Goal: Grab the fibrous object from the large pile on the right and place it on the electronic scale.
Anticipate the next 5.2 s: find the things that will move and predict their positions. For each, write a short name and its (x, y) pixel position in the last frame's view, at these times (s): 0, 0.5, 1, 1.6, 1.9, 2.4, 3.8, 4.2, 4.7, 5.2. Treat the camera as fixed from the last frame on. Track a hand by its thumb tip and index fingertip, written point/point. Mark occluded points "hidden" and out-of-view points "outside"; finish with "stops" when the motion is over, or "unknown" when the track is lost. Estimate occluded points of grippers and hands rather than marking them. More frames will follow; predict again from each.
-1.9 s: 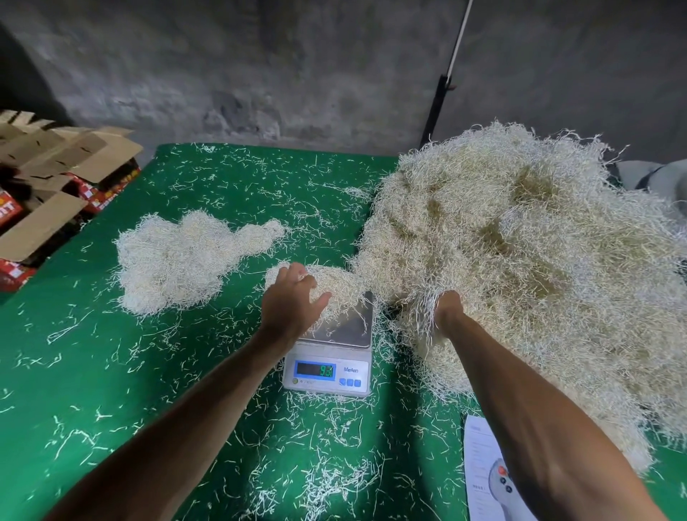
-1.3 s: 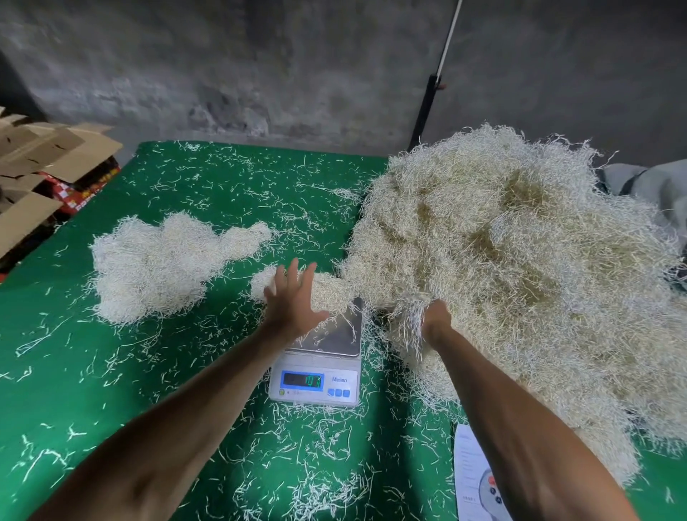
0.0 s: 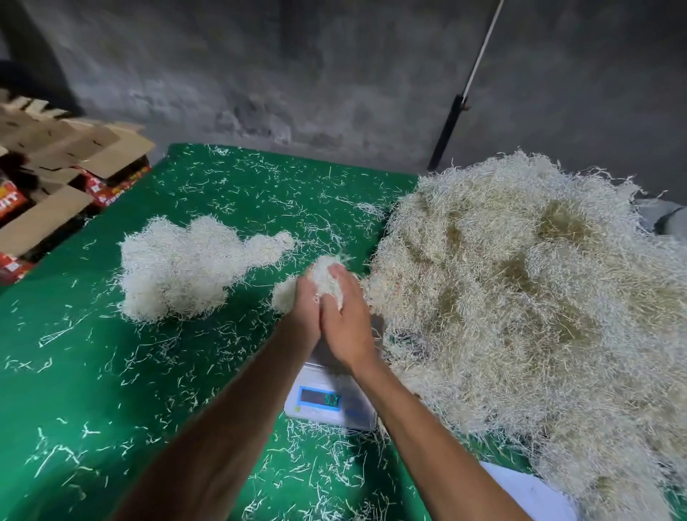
bunch of pale shredded fibers: (325, 279) (326, 291) (361, 288) (250, 289) stops
bunch of pale shredded fibers: hidden hidden hidden hidden hidden (404, 380) (406, 306) (353, 283) (352, 327) (351, 337)
left hand: (314, 283)/(336, 294) (333, 299)/(344, 292) (306, 292)/(346, 305) (284, 316)/(303, 315) (351, 342)/(367, 345) (399, 362)/(398, 364) (397, 314)/(399, 316) (354, 308)/(324, 280) (359, 317)/(329, 293) (356, 343)/(345, 302)
right hand: (325, 291)/(328, 270) (306, 270)/(320, 261) (344, 274)/(339, 294) (366, 284)/(361, 291) (409, 422)/(416, 398) (425, 363)/(413, 361) (422, 311)/(425, 331) (453, 345)/(453, 356) (425, 380)/(433, 383) (423, 411)/(432, 394)

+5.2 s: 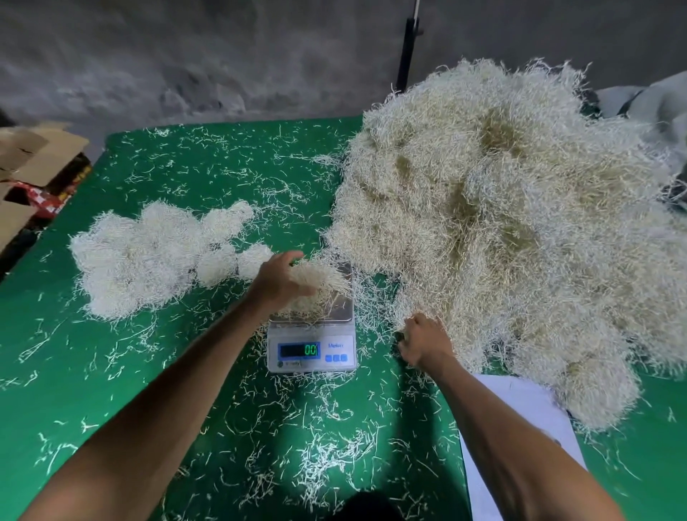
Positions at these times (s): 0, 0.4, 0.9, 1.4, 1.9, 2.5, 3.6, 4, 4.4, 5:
bunch of pale shredded fibers: (312, 287) (315, 287) (306, 289) (288, 281) (321, 289) (335, 266) (330, 279) (341, 284) (316, 295) (318, 285)
left hand: (317, 291)/(301, 255) (311, 284)/(289, 254) (293, 265)/(273, 253) (277, 272)/(288, 286) (329, 265)/(310, 274) (336, 238)/(326, 255) (319, 280)/(316, 280) (334, 268)/(331, 276) (315, 283)/(318, 287) (305, 265)/(314, 270)
right hand: (399, 342)/(407, 324) (384, 333)/(408, 343) (339, 271)/(349, 280) (284, 274)/(284, 279) (333, 259)/(328, 275) (350, 225)/(343, 240) (393, 234)/(387, 237) (333, 247)/(338, 263) (425, 229)/(413, 238) (339, 252)/(345, 268)

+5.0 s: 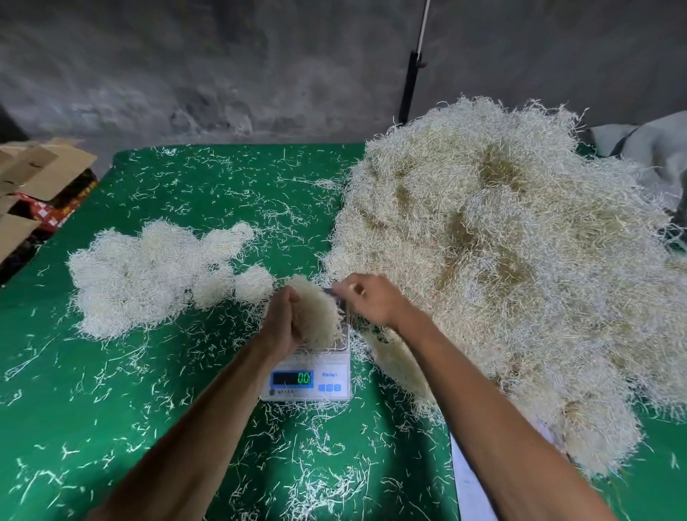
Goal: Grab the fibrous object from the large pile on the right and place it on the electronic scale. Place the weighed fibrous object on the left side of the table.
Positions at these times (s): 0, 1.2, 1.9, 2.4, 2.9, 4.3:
bunch of pale shredded fibers: (313, 313) (303, 315) (300, 317) (300, 317) (295, 290) (216, 315)
left hand: (301, 293)/(311, 298) (265, 304)/(262, 312) (234, 340)/(235, 339) (238, 327)/(236, 330) (281, 300)/(295, 301) (129, 339)/(189, 341)
right hand: (336, 281)/(342, 296) (350, 290)/(345, 311) (353, 330)/(365, 325) (341, 323)/(359, 319) (282, 271)/(319, 282) (203, 275)/(205, 319)

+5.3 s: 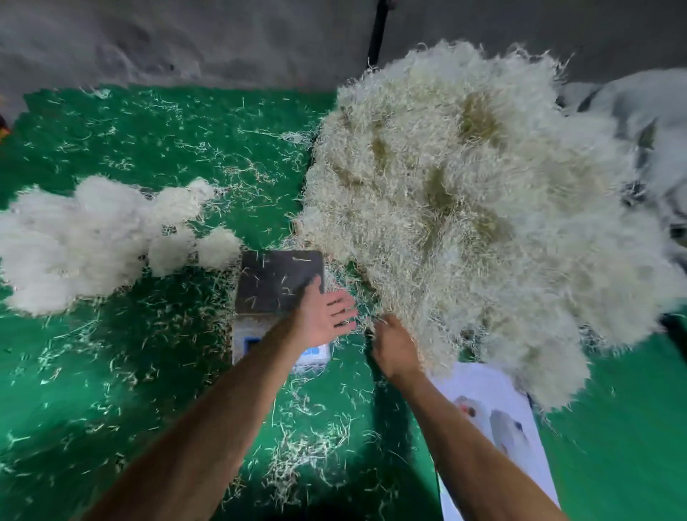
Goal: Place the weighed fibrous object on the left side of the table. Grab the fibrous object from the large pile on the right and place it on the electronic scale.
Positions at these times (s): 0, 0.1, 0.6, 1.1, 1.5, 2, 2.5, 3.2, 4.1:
bunch of pale shredded fibers: hidden hidden (342, 279) (332, 268) (327, 256) (266, 255) (279, 227) (276, 276) (273, 282)
left hand: (322, 278)/(347, 298) (342, 285)/(353, 307) (362, 239)/(348, 254) (350, 245)/(314, 209) (358, 248)/(347, 229) (287, 247)/(275, 223) (254, 207)/(252, 225) (257, 280)/(254, 289) (222, 269)/(226, 270)
right hand: (375, 336)/(375, 326) (370, 319)/(374, 319) (329, 303)/(345, 248) (371, 259)/(376, 228) (374, 241)/(376, 235) (415, 222)/(422, 225) (306, 223)/(305, 244) (278, 266)/(309, 258) (326, 242)/(336, 237)

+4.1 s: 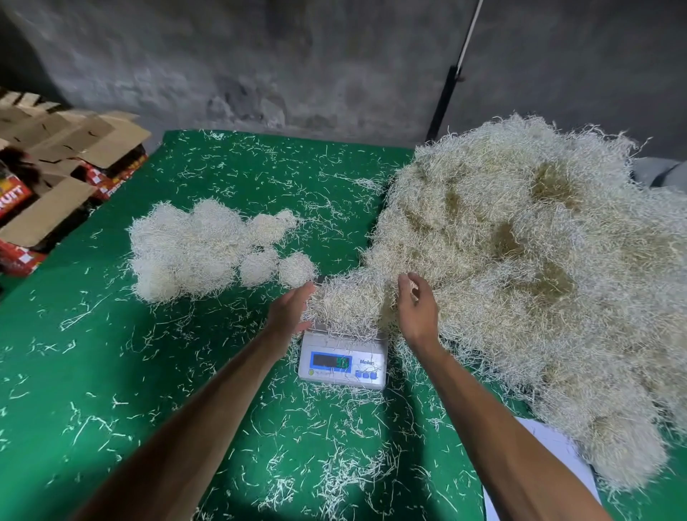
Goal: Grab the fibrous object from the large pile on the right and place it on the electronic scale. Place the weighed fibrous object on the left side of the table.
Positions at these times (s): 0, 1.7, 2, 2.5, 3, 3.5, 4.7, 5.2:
bunch of pale shredded fibers: (350, 303) (304, 282) (301, 275) (318, 299) (285, 252) (308, 230) stops
left hand: (313, 285)/(311, 287) (307, 266)/(314, 273) (272, 252)/(313, 273) (219, 261)/(247, 261) (267, 274)/(289, 274) (365, 285)/(379, 293) (425, 298)/(399, 307) (408, 303)/(393, 298)
right hand: (403, 275)/(408, 272) (296, 258)/(302, 234) (281, 251)/(277, 241) (290, 282)/(316, 278) (289, 237)/(285, 233) (412, 328)/(418, 307) (436, 304)/(418, 317) (421, 291)/(416, 292)

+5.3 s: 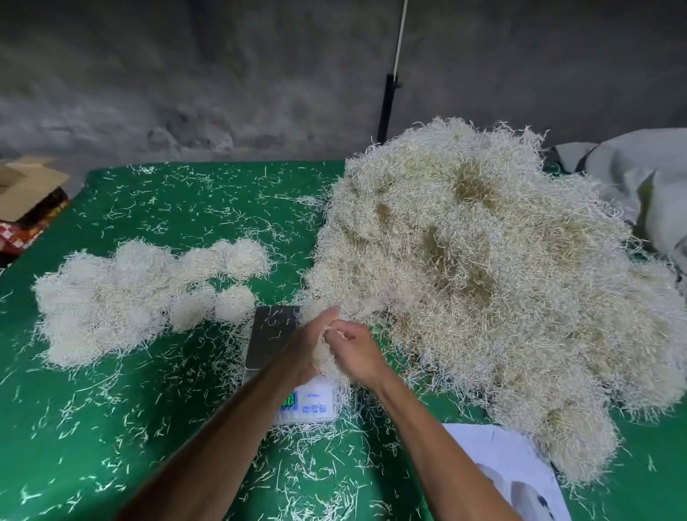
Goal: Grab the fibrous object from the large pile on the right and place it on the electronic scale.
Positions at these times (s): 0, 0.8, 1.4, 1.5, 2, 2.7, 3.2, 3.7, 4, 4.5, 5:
bunch of pale shredded fibers: (331, 352) (336, 343) (332, 388) (326, 377) (305, 332) (281, 336) (273, 339) (270, 339) (273, 336) (264, 329) (275, 338)
left hand: (338, 316)/(340, 320) (328, 313)/(337, 323) (341, 367)/(341, 366) (328, 338)/(323, 346) (312, 349)/(284, 321) (254, 319)/(245, 339) (216, 353)/(218, 360) (200, 365)/(208, 371) (214, 340)/(220, 350) (262, 314)/(238, 314) (271, 347)/(257, 325)
right hand: (332, 331)/(327, 348) (364, 307)/(360, 333) (370, 307)/(377, 321) (354, 307)/(362, 314) (311, 336)/(329, 307) (307, 332)/(307, 327) (311, 348)/(322, 332) (306, 352)/(319, 334) (302, 316)/(315, 305) (272, 296)/(286, 301) (394, 318)/(402, 322)

